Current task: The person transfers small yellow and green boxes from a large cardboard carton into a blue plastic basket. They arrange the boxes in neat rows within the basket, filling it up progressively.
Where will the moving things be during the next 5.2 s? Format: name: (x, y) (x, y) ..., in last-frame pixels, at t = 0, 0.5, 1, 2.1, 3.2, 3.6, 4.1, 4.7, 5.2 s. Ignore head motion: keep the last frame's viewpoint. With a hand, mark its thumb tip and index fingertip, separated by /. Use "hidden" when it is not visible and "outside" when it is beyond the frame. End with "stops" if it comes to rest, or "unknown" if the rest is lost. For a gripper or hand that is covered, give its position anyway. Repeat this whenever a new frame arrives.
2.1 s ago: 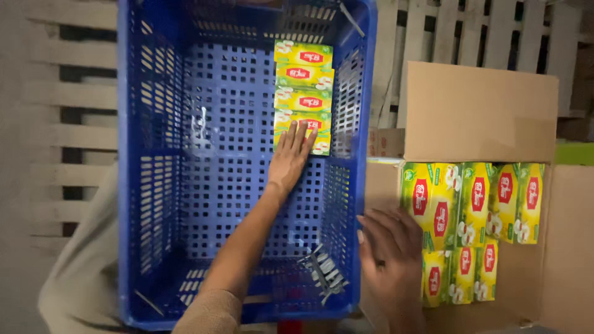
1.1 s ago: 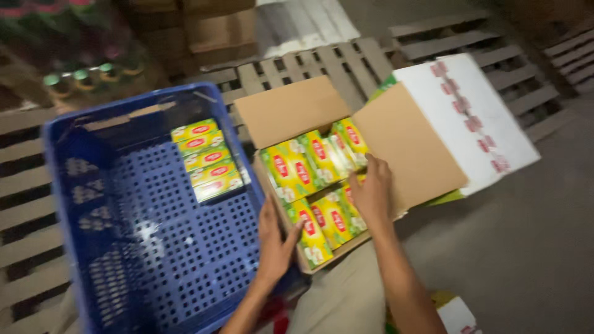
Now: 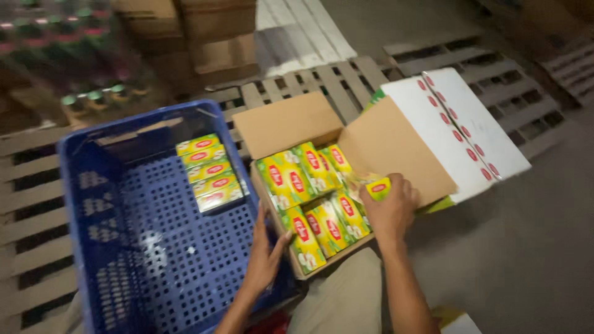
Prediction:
yellow and green tea box: (374, 188) (212, 242) (206, 254) (233, 214) (233, 214) (232, 213) stops
left hand: (289, 234)/(260, 204) (203, 269)/(166, 226) (197, 277)/(186, 248) (221, 222)/(232, 197) (234, 215)/(231, 195) (235, 213)/(231, 194) (242, 211)/(230, 187) (284, 210)/(268, 186) (285, 212)/(281, 186)
right hand: (365, 189)/(388, 182) (230, 261)/(230, 217) (226, 261)/(215, 235) (251, 218)/(245, 204) (254, 217)/(247, 207) (250, 215)/(244, 206) (254, 214)/(248, 203) (328, 171)/(334, 157) (342, 166)/(342, 155)

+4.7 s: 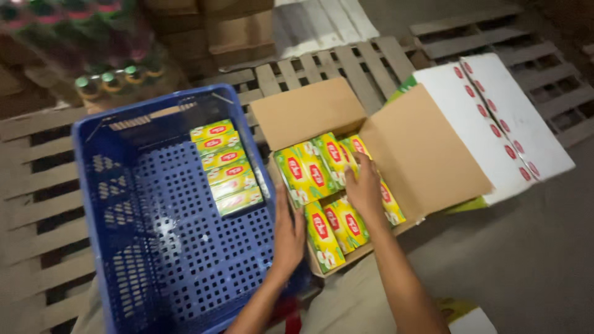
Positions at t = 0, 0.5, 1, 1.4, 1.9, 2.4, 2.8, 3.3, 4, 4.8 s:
yellow and green tea box: (334, 159) (334, 159) (334, 159) (337, 157) (336, 156) (363, 163) (287, 178) (225, 247) (245, 232) (249, 221)
left hand: (299, 211)/(283, 185) (300, 213)/(297, 185) (302, 211)/(288, 184) (303, 211)/(291, 184) (303, 212)/(290, 185) (303, 215)/(278, 185) (241, 236)/(204, 199) (219, 276)/(204, 244) (226, 236)/(226, 231) (236, 226)/(242, 209)
right hand: (347, 168)/(354, 153) (362, 162)/(362, 150) (333, 173)/(348, 150) (338, 169)/(349, 154) (334, 176)/(348, 146) (368, 185)/(380, 163) (316, 201)/(299, 167) (246, 261)/(214, 242) (260, 206)/(256, 193) (262, 199)/(258, 193)

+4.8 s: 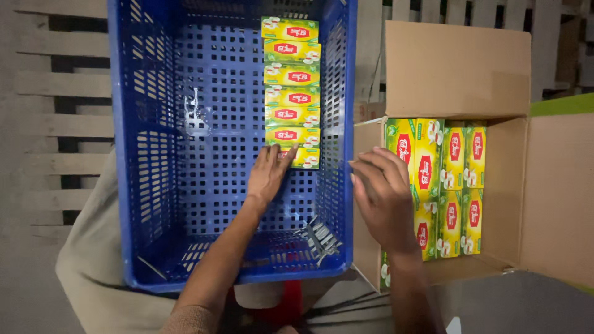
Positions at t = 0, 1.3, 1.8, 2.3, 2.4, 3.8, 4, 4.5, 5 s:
yellow and green tea box: (427, 161) (427, 161) (427, 161) (440, 152) (443, 151) (275, 218) (283, 216) (282, 193) (298, 177)
left hand: (282, 162)/(296, 147) (319, 183)/(321, 151) (390, 267)/(387, 215) (396, 262)/(390, 208) (396, 261)/(390, 208) (258, 242)/(258, 206) (268, 236)/(268, 203) (261, 205)/(264, 183) (279, 188)/(284, 169)
right hand: (354, 174)/(352, 163) (359, 178)/(355, 169) (437, 172)/(445, 155) (458, 162)/(455, 156) (437, 167)/(454, 158) (294, 242)/(282, 208) (301, 241)/(288, 207) (347, 199)/(360, 177) (351, 195)/(358, 176)

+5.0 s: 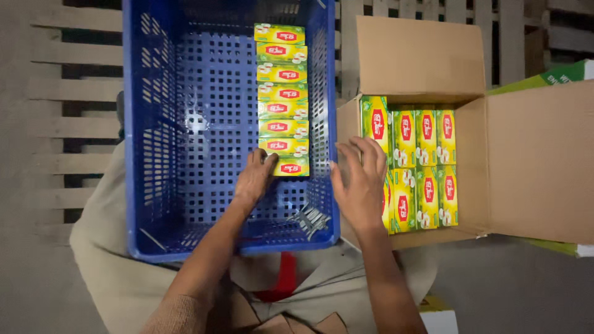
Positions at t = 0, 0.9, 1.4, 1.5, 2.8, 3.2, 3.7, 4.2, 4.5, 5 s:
yellow and green tea box: (375, 127) (375, 127) (375, 127) (375, 127) (409, 137) (446, 124) (281, 175) (263, 184) (272, 182) (289, 184)
left hand: (271, 177)/(276, 158) (273, 171)/(290, 147) (287, 194)/(296, 162) (286, 197)/(296, 166) (238, 212)/(240, 191) (236, 208)/(241, 184) (244, 214)/(234, 159) (255, 207)/(253, 174) (252, 202)/(254, 175) (276, 199)/(277, 175)
right hand: (333, 164)/(338, 146) (332, 160)/(337, 139) (379, 138)/(391, 123) (380, 136)/(388, 123) (413, 146)/(437, 134) (439, 153)/(482, 127) (303, 196)/(285, 163) (277, 203)/(261, 175) (301, 174)/(304, 142) (318, 162)/(326, 133)

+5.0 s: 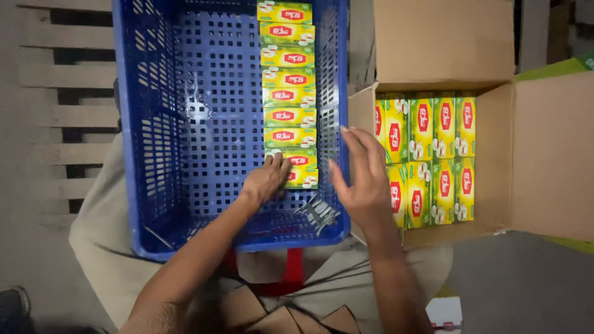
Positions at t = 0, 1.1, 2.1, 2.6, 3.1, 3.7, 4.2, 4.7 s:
yellow and green tea box: (395, 197) (395, 197) (395, 197) (393, 199) (416, 182) (303, 180) (273, 190) (284, 198)
left hand: (282, 192)/(284, 167) (285, 178)/(307, 168) (297, 200)/(298, 173) (281, 210)/(275, 189) (277, 206)/(271, 187) (256, 215)/(245, 159) (258, 208)/(260, 182) (270, 189)/(282, 182)
right hand: (331, 162)/(341, 131) (336, 159)/(341, 136) (425, 183)/(434, 163) (379, 212)/(409, 181) (400, 195)/(430, 178) (309, 204)/(288, 167) (287, 209)/(278, 177) (362, 160)/(366, 141)

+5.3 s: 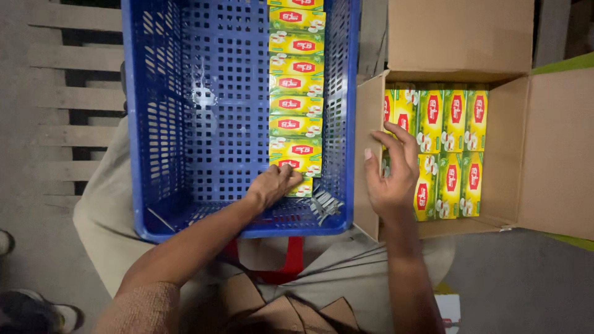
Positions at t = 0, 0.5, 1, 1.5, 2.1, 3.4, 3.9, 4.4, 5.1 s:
left hand: (283, 185)/(296, 174) (285, 182)/(307, 173) (291, 184)/(307, 171) (290, 185)/(306, 171) (278, 180)/(272, 152) (282, 189)/(274, 165) (292, 168)/(272, 143) (300, 135)/(271, 111) (292, 96)/(282, 89)

